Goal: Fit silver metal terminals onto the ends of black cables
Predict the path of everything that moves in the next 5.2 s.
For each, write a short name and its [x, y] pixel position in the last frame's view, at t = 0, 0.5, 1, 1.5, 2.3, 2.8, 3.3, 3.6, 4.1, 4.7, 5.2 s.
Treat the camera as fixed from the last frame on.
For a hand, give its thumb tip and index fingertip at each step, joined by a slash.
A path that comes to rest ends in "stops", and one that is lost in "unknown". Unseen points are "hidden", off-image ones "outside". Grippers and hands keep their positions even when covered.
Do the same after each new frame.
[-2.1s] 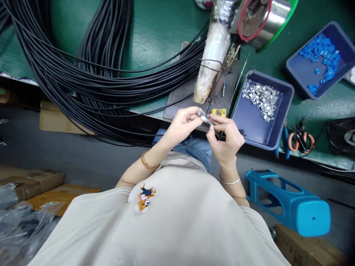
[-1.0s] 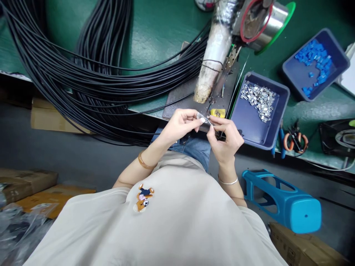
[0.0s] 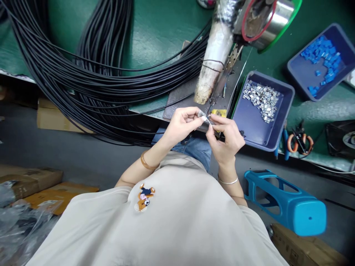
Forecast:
black cables with connector ends: [200, 115] [200, 117] [200, 116] [199, 115] [193, 154] [178, 121] [169, 116] [193, 155] [191, 141] [189, 140] [187, 139]
thin silver solder wire: hidden hidden hidden hidden [249, 87] [258, 84] hidden hidden hidden hidden hidden
left hand: [208, 119]/[201, 123] [210, 123]/[202, 126] [211, 120]/[202, 125] [209, 120]/[203, 123] [195, 157]/[191, 161] [186, 123]/[186, 122] [174, 118]/[175, 120] [192, 159]/[194, 160] [198, 144]/[195, 147] [199, 147]/[191, 149] [195, 144]/[194, 149]
right hand: [211, 126]/[210, 130] [210, 129]/[210, 133] [210, 126]/[209, 130] [210, 127]/[210, 132] [246, 143]/[248, 143] [246, 128]/[243, 128] unknown

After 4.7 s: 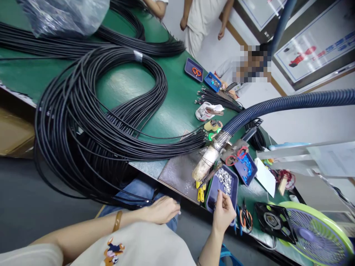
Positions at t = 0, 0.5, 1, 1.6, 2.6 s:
black cables with connector ends: [172, 205] [169, 203] [166, 202] [166, 198] hidden
left hand: [180, 215]/[171, 217] [176, 211]/[171, 216] [171, 203]/[167, 207] [170, 197]/[169, 204] unknown

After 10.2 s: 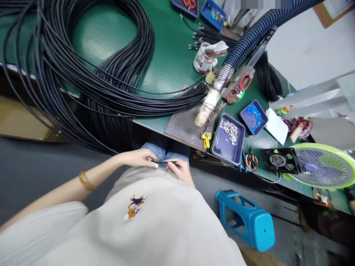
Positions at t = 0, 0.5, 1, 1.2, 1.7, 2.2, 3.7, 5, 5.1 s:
black cables with connector ends: [160, 162] [155, 162] [186, 155] [186, 156] [188, 154] [189, 151] [197, 146] [201, 148] [194, 147]
right hand: [168, 163]/[164, 162] [187, 166]/[183, 163] [211, 163]/[208, 160] [206, 158]/[203, 153] [205, 154]/[202, 159] [224, 152]/[222, 149] [227, 154]/[223, 153] [211, 156]/[209, 157] [213, 155]/[210, 152]

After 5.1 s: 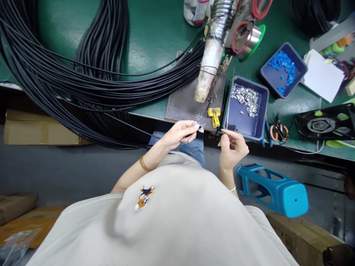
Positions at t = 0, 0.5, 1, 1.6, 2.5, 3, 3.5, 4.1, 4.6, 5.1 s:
black cables with connector ends: [197, 128] [198, 128] [199, 129] [198, 125] [198, 125] [199, 129] [200, 131] [200, 130] [199, 130] [208, 155]
thin silver solder wire: [230, 100] [226, 98] [228, 97] [228, 97] [229, 97] [228, 96] [227, 95] [225, 96] [222, 96] [243, 89]
left hand: [204, 125]/[199, 132] [208, 131]/[201, 134] [207, 133]/[205, 134] [208, 130]/[201, 132] [207, 129]/[201, 131] [204, 131]/[200, 133] [204, 132]/[205, 133] [206, 131]/[201, 139] [209, 135]/[200, 139] [212, 158]/[208, 163]
right hand: [223, 133]/[219, 130] [213, 130]/[208, 127] [216, 129]/[211, 126] [211, 134]/[207, 127] [215, 132]/[211, 127] [208, 129]/[207, 131] [209, 128]/[209, 131] [208, 131]/[208, 134] [206, 131]/[205, 132] [238, 118]/[237, 120]

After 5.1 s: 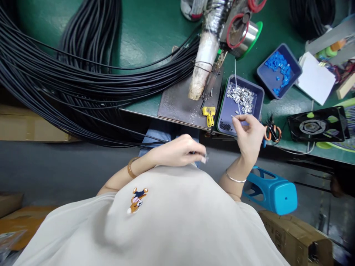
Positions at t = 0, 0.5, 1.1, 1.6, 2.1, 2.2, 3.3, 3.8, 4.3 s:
black cables with connector ends: [201, 155] [190, 124] [194, 125] [194, 127] [194, 130] [194, 129] [187, 120] [189, 122] [191, 125]
thin silver solder wire: [237, 89] [234, 82] [219, 92] [218, 92] [221, 93] [220, 93] [239, 81] [240, 83] [211, 95]
small black plastic insert: hidden [223, 120] [207, 123] [201, 127] [201, 129] [200, 130] hidden hidden hidden
silver metal terminal: hidden hidden hidden hidden hidden hidden [237, 111] [238, 121] [200, 123]
left hand: [204, 158]/[200, 164] [199, 127]/[194, 130] [202, 130]/[197, 132] [200, 132]/[194, 134] [201, 133]/[194, 135] [201, 134]/[195, 135] [195, 124]/[192, 126] [196, 127]/[191, 128] [196, 131]/[193, 131]
right hand: [232, 119]/[231, 120] [223, 121]/[222, 122] [209, 124]/[207, 126] [203, 124]/[201, 131] [203, 128]/[204, 131] [202, 130]/[203, 133] [236, 112]/[238, 114] [243, 114]/[246, 118] [204, 125]/[203, 126]

